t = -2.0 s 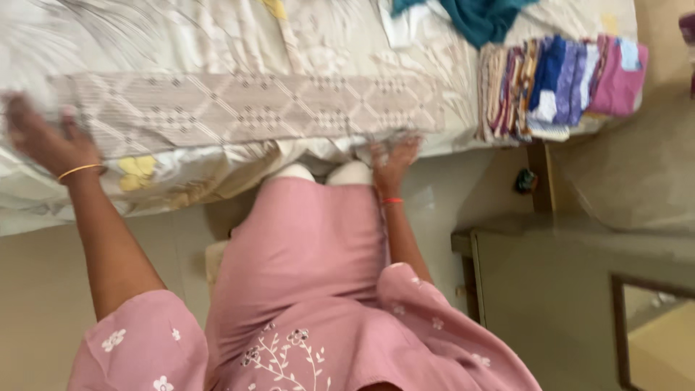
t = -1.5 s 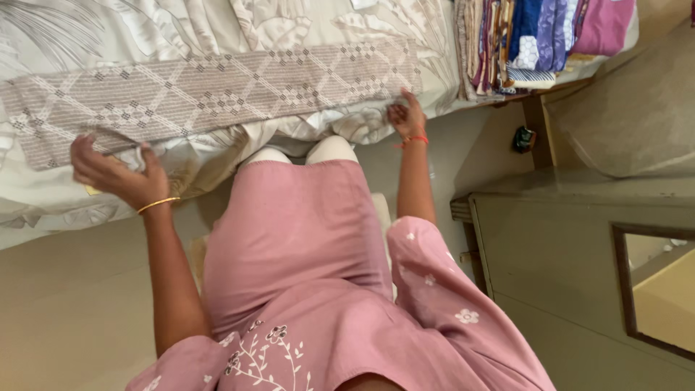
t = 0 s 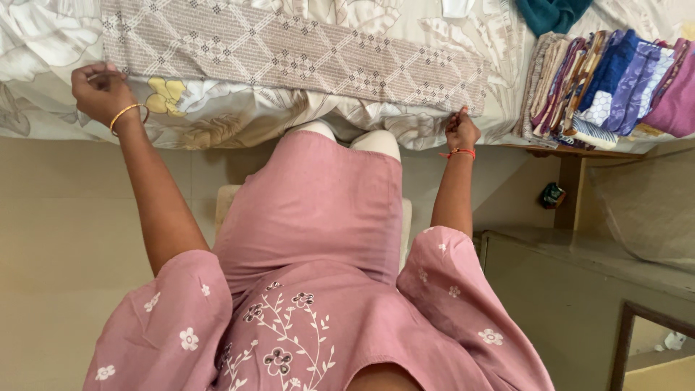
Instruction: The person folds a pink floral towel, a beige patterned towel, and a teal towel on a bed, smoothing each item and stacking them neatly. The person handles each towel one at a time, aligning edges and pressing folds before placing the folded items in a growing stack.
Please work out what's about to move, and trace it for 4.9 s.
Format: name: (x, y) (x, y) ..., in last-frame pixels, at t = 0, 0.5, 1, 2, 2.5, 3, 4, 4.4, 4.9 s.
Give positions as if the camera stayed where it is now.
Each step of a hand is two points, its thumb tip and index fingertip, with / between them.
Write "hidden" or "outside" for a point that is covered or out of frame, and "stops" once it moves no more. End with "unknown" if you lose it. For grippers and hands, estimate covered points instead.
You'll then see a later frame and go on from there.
beige patterned towel: (293, 54) (291, 52) (293, 49) (302, 54) (293, 53) (341, 62) (353, 60) stops
left hand: (110, 64)/(102, 70) (89, 59)/(82, 66) (116, 61)/(119, 78) (174, 32)/(156, 24) (157, 18)/(141, 1) (220, 59)/(207, 2) (282, 80)/(291, 46) (228, 79)/(232, 60) (233, 74)/(237, 57)
right hand: (465, 103)/(459, 109) (467, 104)/(461, 109) (463, 103)/(460, 113) (261, 120)/(301, 53) (264, 124)/(304, 53) (266, 122)/(305, 53) (268, 121)/(297, 74) (266, 121)/(290, 62) (268, 121)/(290, 66)

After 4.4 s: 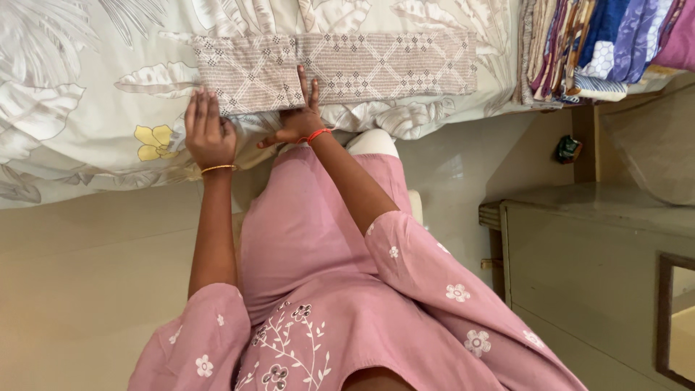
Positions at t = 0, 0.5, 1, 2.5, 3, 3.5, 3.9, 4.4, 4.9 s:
beige patterned towel: (335, 70) (334, 69) (336, 69) (333, 63) (335, 68) (324, 71) (327, 70) (293, 72) (347, 73)
left hand: (214, 116)/(214, 98) (218, 111)/(218, 94) (229, 126)/(204, 51) (223, 123)/(194, 31) (223, 126)/(200, 32) (225, 120)/(169, 24) (207, 84)/(198, 85) (154, 59)/(151, 55) (283, 67)/(275, 52)
right hand: (259, 149)/(271, 86) (261, 149)/(271, 89) (260, 149)/(270, 86) (270, 141)/(281, 93) (230, 115)/(249, 59) (258, 115)/(282, 67) (254, 123)/(279, 71) (212, 151)/(229, 75) (318, 37)/(290, 24)

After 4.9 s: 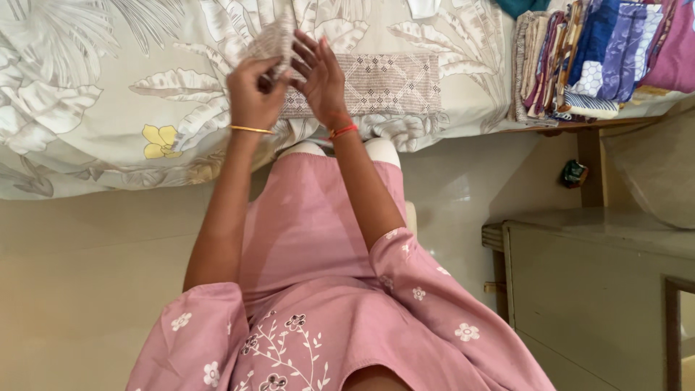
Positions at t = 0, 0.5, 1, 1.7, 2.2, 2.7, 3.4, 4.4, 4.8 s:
beige patterned towel: (350, 83) (331, 79) (335, 81) (339, 83) (341, 83) (303, 88) (329, 70) (347, 82) (348, 81)
left hand: (288, 74)/(281, 60) (240, 92)/(240, 84) (254, 89)/(269, 62) (264, 89)/(241, 59) (267, 84)/(252, 90) (223, 53)/(212, 62) (369, 78)/(363, 61) (312, 102)/(324, 76) (318, 120)/(322, 70)
right hand: (321, 47)/(297, 36) (324, 72)/(329, 34) (336, 92)/(345, 43) (336, 96)/(343, 69) (318, 128)/(334, 95) (283, 151)/(288, 103) (386, 60)/(360, 60) (383, 92)/(387, 79) (382, 75)/(396, 66)

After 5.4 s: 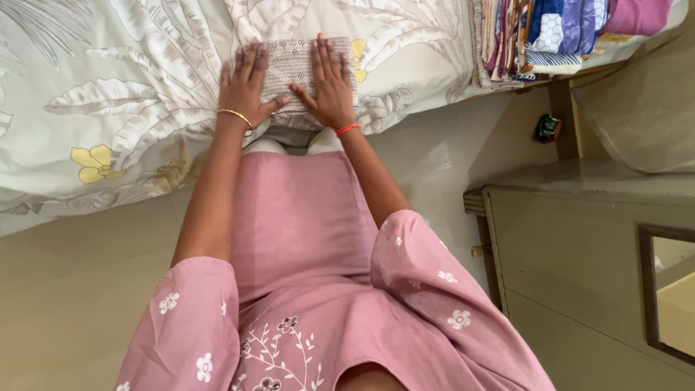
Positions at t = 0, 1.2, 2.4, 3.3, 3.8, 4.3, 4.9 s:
beige patterned towel: (295, 74) (318, 124) (494, 84) outside outside outside (569, 1)
left hand: (291, 102)/(265, 47) (278, 101)/(289, 95) (331, 128)/(318, 65) (327, 136)/(306, 74) stops
right hand: (292, 85)/(318, 43) (363, 102)/(354, 90) (491, 130)/(492, 96) (564, 28)/(564, 22) outside outside outside

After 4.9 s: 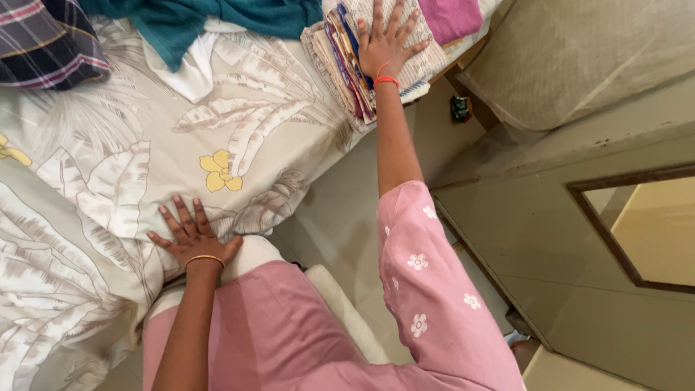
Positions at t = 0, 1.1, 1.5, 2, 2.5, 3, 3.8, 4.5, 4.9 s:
teal towel: (201, 17) (201, 17) (201, 17) (201, 17) (201, 17) outside (160, 102) (92, 211) (65, 220)
left hand: (242, 238)/(193, 197) (249, 224)/(209, 188) (173, 229)/(163, 214) (123, 225)/(55, 205) (120, 224)/(56, 207) (120, 225)/(57, 204) (126, 231)/(70, 215) (126, 239)/(79, 223) (128, 241)/(86, 226)
right hand: (365, 24)/outside (184, 184)/(198, 135) (178, 185)/(195, 135) (182, 190)/(194, 144) (192, 70)/(199, 37) (165, 8)/outside (26, 298)/(39, 279) outside (215, 73)/(214, 75)

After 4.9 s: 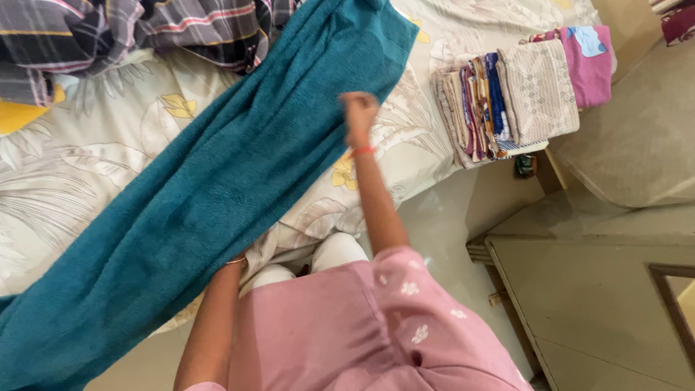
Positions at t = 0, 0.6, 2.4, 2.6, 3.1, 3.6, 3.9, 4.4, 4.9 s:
teal towel: (212, 190) (236, 189) (251, 182) (243, 188) (189, 204) (195, 209) (184, 213) (212, 200) (193, 218)
left hand: (252, 219)/(224, 199) (251, 221)/(230, 203) (37, 278)/(16, 258) outside unknown
right hand: (347, 92)/(346, 93) (401, 102)/(402, 104) (258, 224)/(315, 172) (263, 224)/(317, 171) (268, 227)/(321, 173) (266, 224)/(319, 171) (265, 217)/(315, 162) (396, 200)/(409, 195) (437, 186)/(428, 193)

